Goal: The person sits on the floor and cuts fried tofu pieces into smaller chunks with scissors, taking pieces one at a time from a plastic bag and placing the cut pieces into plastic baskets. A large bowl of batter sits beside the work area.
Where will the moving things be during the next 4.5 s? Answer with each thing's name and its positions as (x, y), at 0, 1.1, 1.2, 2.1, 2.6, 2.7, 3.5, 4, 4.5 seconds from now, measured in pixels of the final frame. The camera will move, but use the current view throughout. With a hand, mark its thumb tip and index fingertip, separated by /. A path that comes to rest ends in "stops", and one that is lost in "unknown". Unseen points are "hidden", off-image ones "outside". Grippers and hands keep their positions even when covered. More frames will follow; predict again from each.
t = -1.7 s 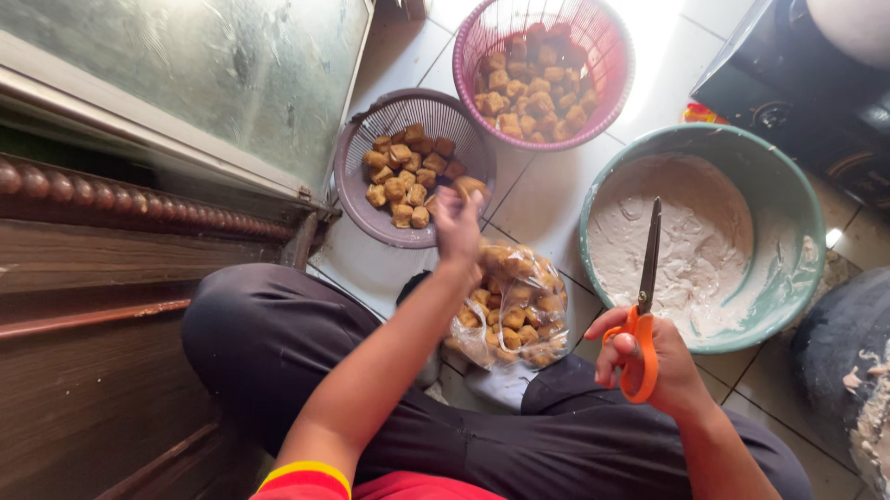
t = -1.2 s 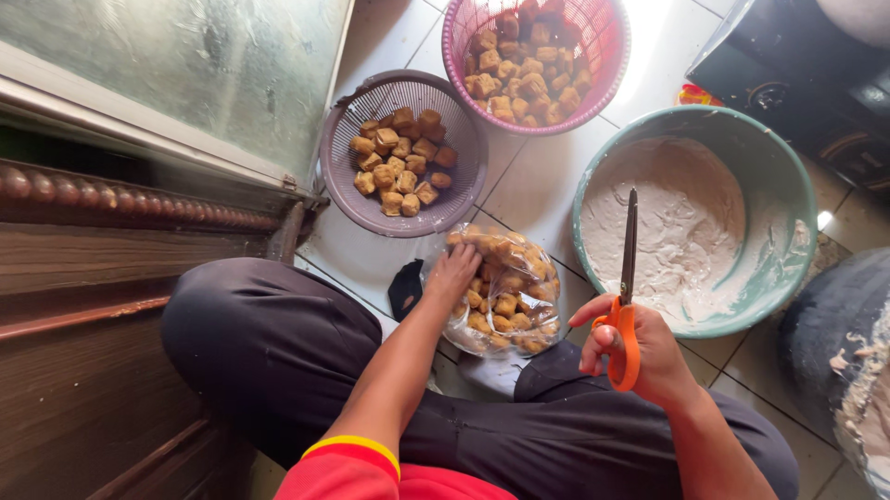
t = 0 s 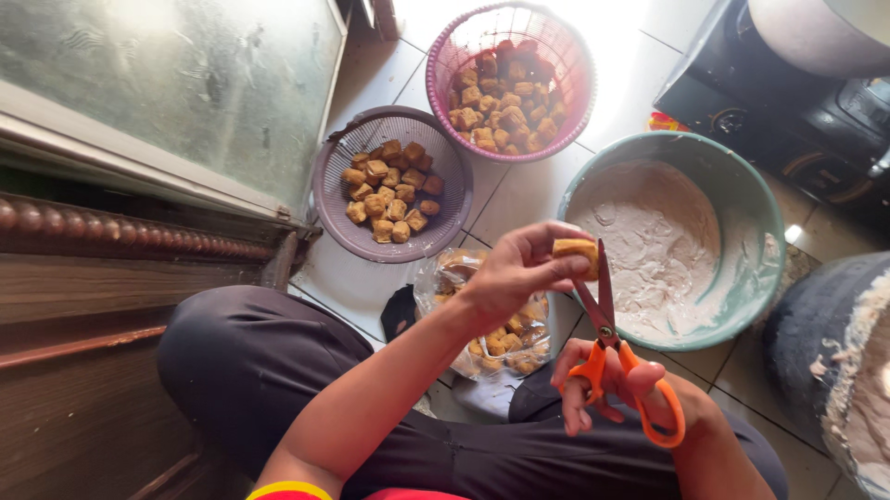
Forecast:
orange-handled scissors: (608, 337) (581, 323) (576, 323) (571, 328) (583, 301) (586, 299) (591, 321) (585, 330) (608, 294)
fried tofu piece: (576, 257) (552, 257) (505, 247) hidden hidden hidden hidden hidden hidden
left hand: (574, 255)/(586, 236) (530, 261)/(544, 250) (491, 241)/(500, 237) (472, 324)/(475, 288) (481, 327)/(490, 309) (478, 332)/(490, 312) (528, 242)/(533, 207) (533, 239)/(544, 205) (532, 204)/(527, 196)
right hand: (665, 375)/(562, 385) (566, 349)/(562, 363) (560, 350)/(557, 361) (546, 368)/(561, 323) (563, 339)/(570, 302) (565, 338)/(571, 301) (607, 361)/(557, 341) (613, 369)/(554, 352) (596, 333)/(584, 326)

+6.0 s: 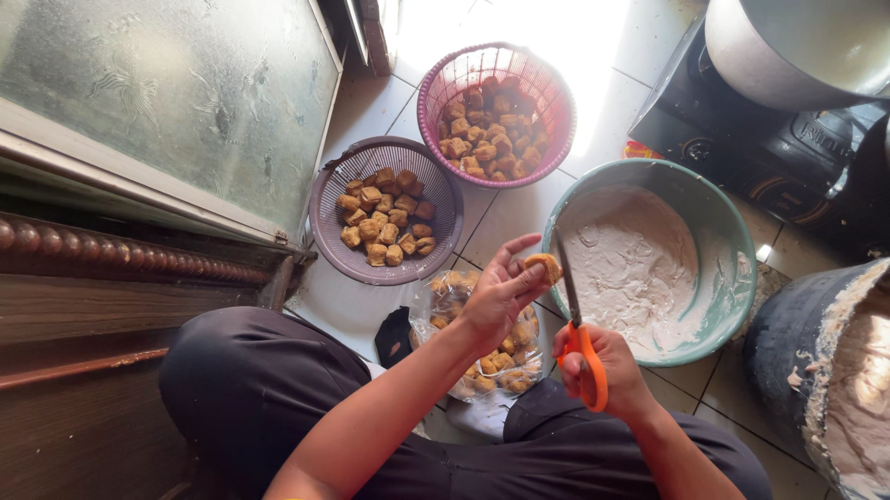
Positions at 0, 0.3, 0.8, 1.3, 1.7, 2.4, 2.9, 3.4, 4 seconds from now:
orange-handled scissors: (577, 325) (585, 319) (596, 318) (592, 318) (584, 327) (591, 335) (620, 305) (593, 330) (590, 324)
fried tofu piece: (542, 268) (500, 228) hidden hidden hidden hidden hidden hidden hidden
fried tofu piece: hidden hidden hidden hidden (513, 249) (575, 280) (530, 185) hidden hidden
fried tofu piece: hidden hidden hidden hidden hidden (546, 294) (516, 212) (554, 220) (574, 262)
left hand: (531, 269)/(531, 243) (494, 220)/(493, 213) (479, 340)/(473, 307) (471, 369)/(473, 344) (509, 241)/(521, 247) (568, 282)/(581, 274) (533, 210)/(524, 196) (545, 201)/(559, 165) (566, 250)/(571, 210)
right hand: (562, 359)/(558, 356) (578, 356)/(565, 349) (584, 351)/(571, 346) (578, 350)/(568, 346) (600, 360)/(555, 353) (617, 368)/(554, 360) (620, 333)/(593, 334) (647, 366)/(560, 361) (591, 354)/(566, 356)

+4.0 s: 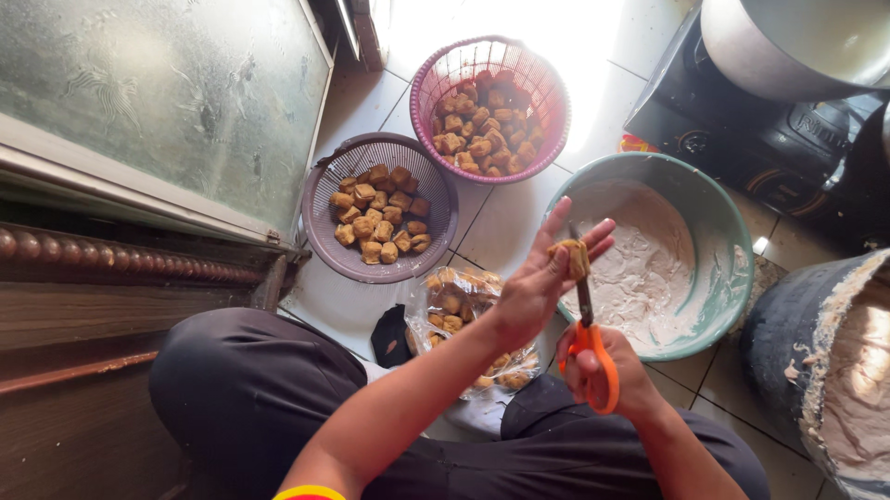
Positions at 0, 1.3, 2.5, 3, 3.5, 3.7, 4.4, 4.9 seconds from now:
orange-handled scissors: (587, 321) (601, 307) (631, 297) (588, 341) (622, 304) (628, 297) (589, 339) (592, 329)
fried tofu piece: hidden hidden (571, 275) (547, 235) hidden hidden hidden hidden
fried tofu piece: hidden hidden (535, 305) (520, 279) (549, 244) (548, 241) (545, 224) (591, 286)
left hand: (561, 247)/(566, 205) (457, 337)/(464, 314) (562, 278)/(573, 273) (540, 249)/(553, 245) (556, 217)/(540, 195) (610, 277)/(616, 242) (528, 225)/(537, 218) (586, 298)/(584, 276)
right hand: (587, 352)/(563, 353) (589, 334)/(573, 338) (604, 320)/(587, 318) (614, 375)/(551, 374) (594, 332)/(588, 330) (594, 320)/(593, 316) (630, 386)/(550, 373) (586, 364)/(564, 369)

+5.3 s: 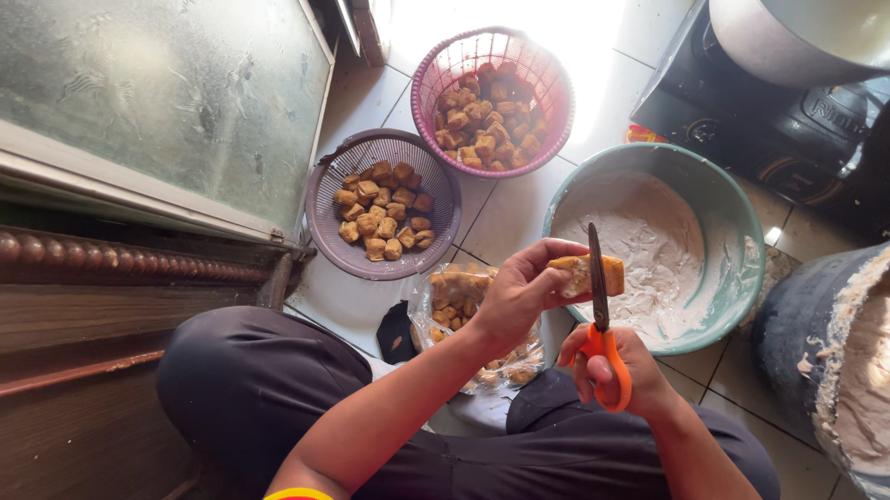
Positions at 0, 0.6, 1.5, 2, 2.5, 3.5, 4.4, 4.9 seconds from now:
orange-handled scissors: (602, 322) (606, 299) (599, 304) (600, 305) (593, 305) (612, 288) (651, 258) (580, 317)
fried tofu piece: hidden hidden hidden hidden hidden (565, 289) (541, 229) (528, 196)
left hand: (566, 271)/(585, 254) (522, 263)/(512, 263) (480, 377)/(478, 331) (467, 378)/(474, 342) (491, 363)/(484, 353) (572, 302)/(578, 288) unknown
right hand: (594, 361)/(566, 360) (590, 325)/(571, 333) (584, 332)/(568, 338) (583, 334)/(568, 338) (578, 336)/(563, 337) (581, 310)/(582, 304) (647, 287)/(620, 290) (627, 351)/(542, 345)

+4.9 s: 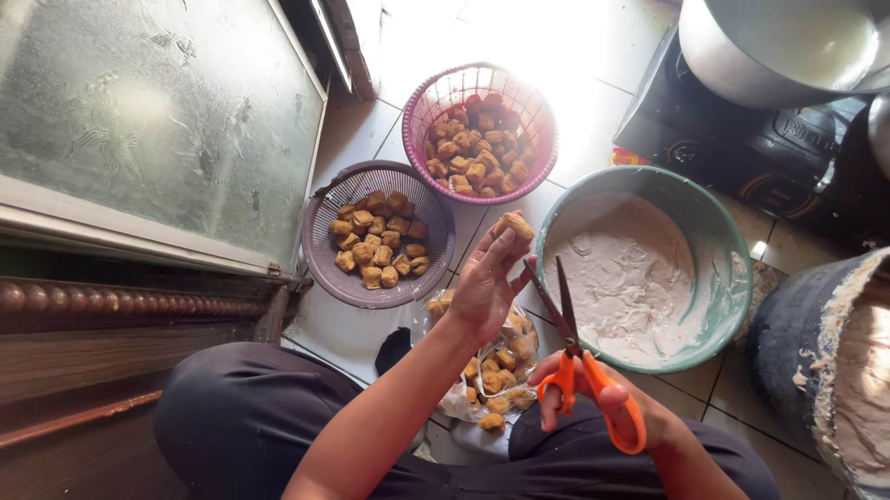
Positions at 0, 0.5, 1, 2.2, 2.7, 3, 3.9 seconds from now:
orange-handled scissors: (573, 347) (580, 353) (622, 332) (618, 317) (615, 319) (613, 321) (566, 356)
fried tofu piece: (516, 226) (550, 278) (512, 225) hidden hidden hidden hidden
left hand: (506, 237)/(515, 223) (548, 287)/(555, 277) (520, 227)/(517, 219) (503, 424)/(508, 376) (515, 390)/(507, 388) (482, 343)/(472, 344) (508, 249)/(511, 229)
right hand: (622, 383)/(538, 377) (579, 386)/(541, 380) (622, 379)/(588, 365) (606, 360)/(587, 352) (602, 357)/(584, 352) (602, 361)/(583, 355) (604, 395)/(534, 390)

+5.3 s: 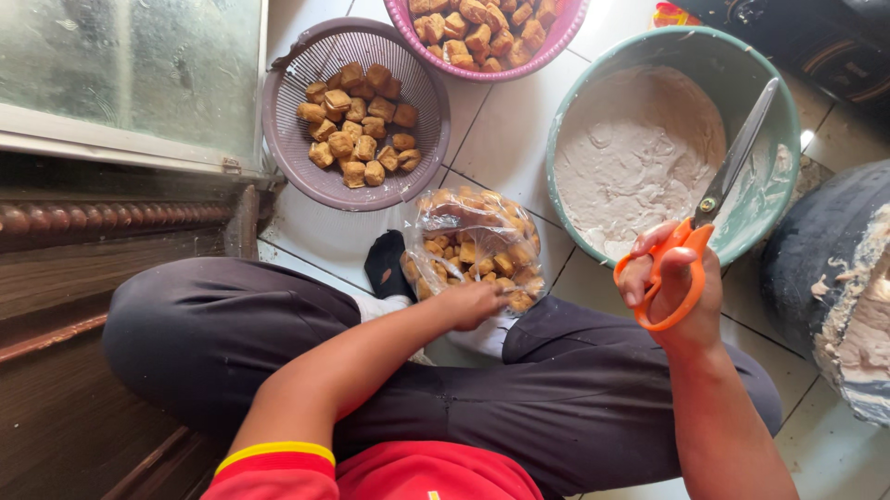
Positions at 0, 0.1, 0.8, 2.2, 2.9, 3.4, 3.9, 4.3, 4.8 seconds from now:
orange-handled scissors: (702, 214) (701, 216) (608, 270) (594, 238) (607, 248) (608, 244) (582, 278) (591, 280) (581, 260)
fried tofu piece: hidden hidden hidden hidden hidden hidden (531, 143) (565, 192) (578, 208)
left hand: (488, 316)/(508, 302) (490, 308)/(506, 291) (542, 125)/(562, 102) (475, 175)/(486, 182) (483, 255)/(467, 228) (485, 256)/(490, 243) (517, 154)/(533, 139) (556, 199)/(566, 181) (580, 246)/(583, 193)
right hand: (693, 257)/(644, 252) (688, 256)/(644, 250) (646, 321)/(557, 305) (576, 270)/(562, 277) (582, 283)/(570, 285) (587, 281)/(568, 279) (627, 322)/(530, 314) (635, 325)/(541, 324) (558, 298)/(560, 306)

